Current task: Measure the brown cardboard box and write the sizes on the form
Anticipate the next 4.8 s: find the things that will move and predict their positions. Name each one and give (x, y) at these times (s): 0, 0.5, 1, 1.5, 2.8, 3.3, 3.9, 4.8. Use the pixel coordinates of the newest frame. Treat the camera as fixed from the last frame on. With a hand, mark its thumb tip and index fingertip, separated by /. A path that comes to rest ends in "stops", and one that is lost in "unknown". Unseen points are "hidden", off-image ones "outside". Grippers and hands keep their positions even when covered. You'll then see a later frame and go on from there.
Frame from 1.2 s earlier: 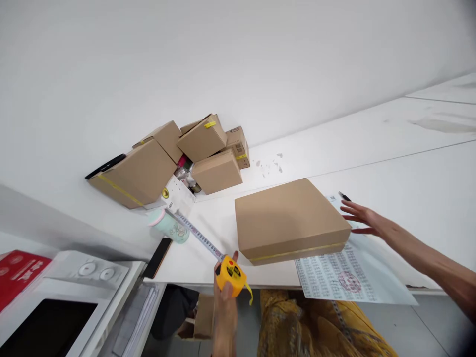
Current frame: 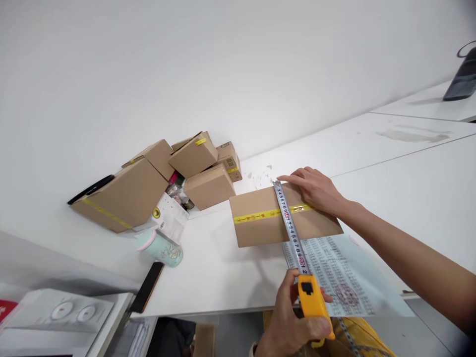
brown cardboard box with yellow tape: (284, 212) (283, 215) (284, 224) (297, 244) (281, 201) (281, 190) stops
yellow tape measure: (313, 303) (320, 303) (300, 302) outside (276, 193) (277, 182) stops
black and clear pen: (349, 212) (349, 212) (349, 212) (349, 212) (349, 212) (349, 212) (401, 217) (353, 214)
pale blue printed form with red stamp: (346, 273) (346, 273) (346, 273) (346, 273) (320, 260) (327, 258) (327, 257) (323, 256)
left hand: (336, 336)/(311, 284) (347, 339)/(316, 280) (323, 345)/(290, 273) outside/(344, 331) (288, 214)/(286, 192) (301, 207)/(299, 189) (322, 245)/(323, 235) (326, 251)/(326, 234)
right hand: (299, 182)/(278, 180) (297, 182)/(278, 185) (288, 204)/(285, 189) (432, 235)/(400, 202) (351, 293)/(337, 273) (368, 261)/(356, 253) (381, 214)/(368, 209) (322, 213)/(331, 219)

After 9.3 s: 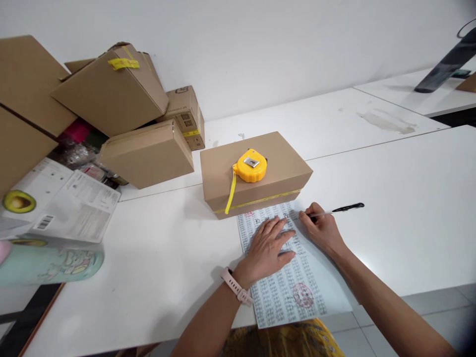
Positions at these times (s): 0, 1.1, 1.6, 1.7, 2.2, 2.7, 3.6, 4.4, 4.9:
yellow tape measure: (251, 166) (251, 166) (251, 166) (251, 167) (286, 188) (196, 172) (184, 176) (183, 186) (205, 225)
black and clear pen: (330, 211) (343, 212) (318, 235) stops
left hand: (295, 254)/(295, 233) (294, 253)/(295, 232) (271, 198)/(267, 187) (268, 180)/(247, 158) (294, 175)/(285, 172) (185, 163)/(193, 164) (175, 165)/(184, 169) (173, 178)/(182, 182) (204, 252)/(215, 216)
right hand: (298, 212)/(308, 220) (304, 209)/(312, 218) (334, 220)/(322, 203) (334, 218)/(323, 203) (366, 176)/(316, 200) (318, 116)/(317, 138) (279, 146)/(284, 152) (277, 146)/(285, 156) (286, 122)/(294, 137)

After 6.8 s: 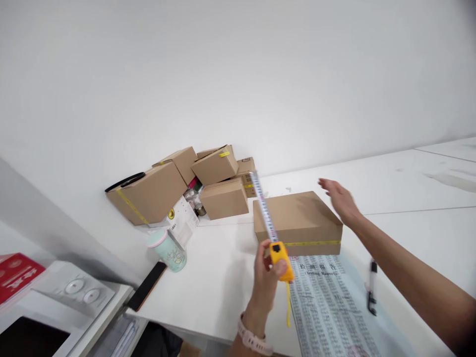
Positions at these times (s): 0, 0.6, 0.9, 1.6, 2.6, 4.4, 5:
brown cardboard box with yellow tape: (297, 223) (298, 218) (306, 235) (308, 238) (305, 240) (279, 233) (279, 233)
yellow tape measure: (280, 261) (246, 238) (249, 253) (331, 347) (340, 355) outside (264, 221)
left hand: (286, 258)/(274, 243) (248, 237)/(245, 225) (254, 257)/(247, 239) outside/(325, 319) unknown
right hand: (327, 183)/(317, 183) (329, 199)/(329, 189) (331, 216)/(332, 200) (331, 216)/(312, 201) (325, 216)/(301, 208) (415, 307)/(397, 314) (361, 263)/(365, 263)

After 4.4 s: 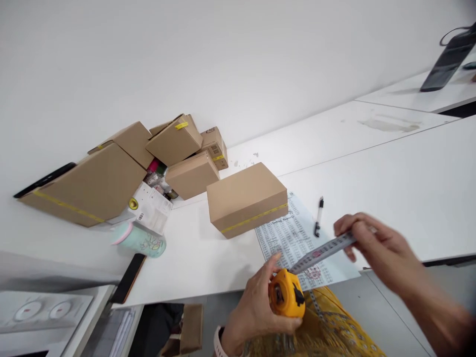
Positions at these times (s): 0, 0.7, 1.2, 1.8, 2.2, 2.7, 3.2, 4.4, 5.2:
yellow tape measure: (287, 295) (232, 190) (227, 189) stops
black and clear pen: (319, 217) (318, 221) (347, 201) (320, 197) (318, 202) stops
left hand: (302, 330)/(281, 257) (236, 193)/(227, 177) (312, 246)/(304, 225) stops
right hand: (343, 226)/(332, 235) (313, 204)/(316, 204) (322, 198)/(325, 203) (299, 206)/(306, 210) (299, 210)/(307, 214) stops

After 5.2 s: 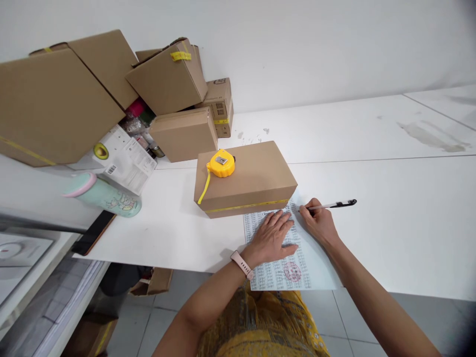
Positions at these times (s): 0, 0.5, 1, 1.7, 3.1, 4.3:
yellow tape measure: (222, 164) (222, 164) (222, 164) (222, 164) (222, 164) (252, 200)
black and clear pen: (326, 206) (328, 207) (327, 206) (327, 205) (338, 207) (290, 243)
left hand: (298, 248)/(294, 223) (298, 247)/(293, 222) (298, 247)/(294, 222) (298, 247)/(295, 223) (297, 247)/(295, 223) (249, 199)/(249, 180)
right hand: (300, 206)/(307, 214) (300, 207)/(306, 214) (300, 207)/(306, 213) (301, 207)/(307, 214) (308, 203)/(311, 209) (288, 181)/(279, 206)

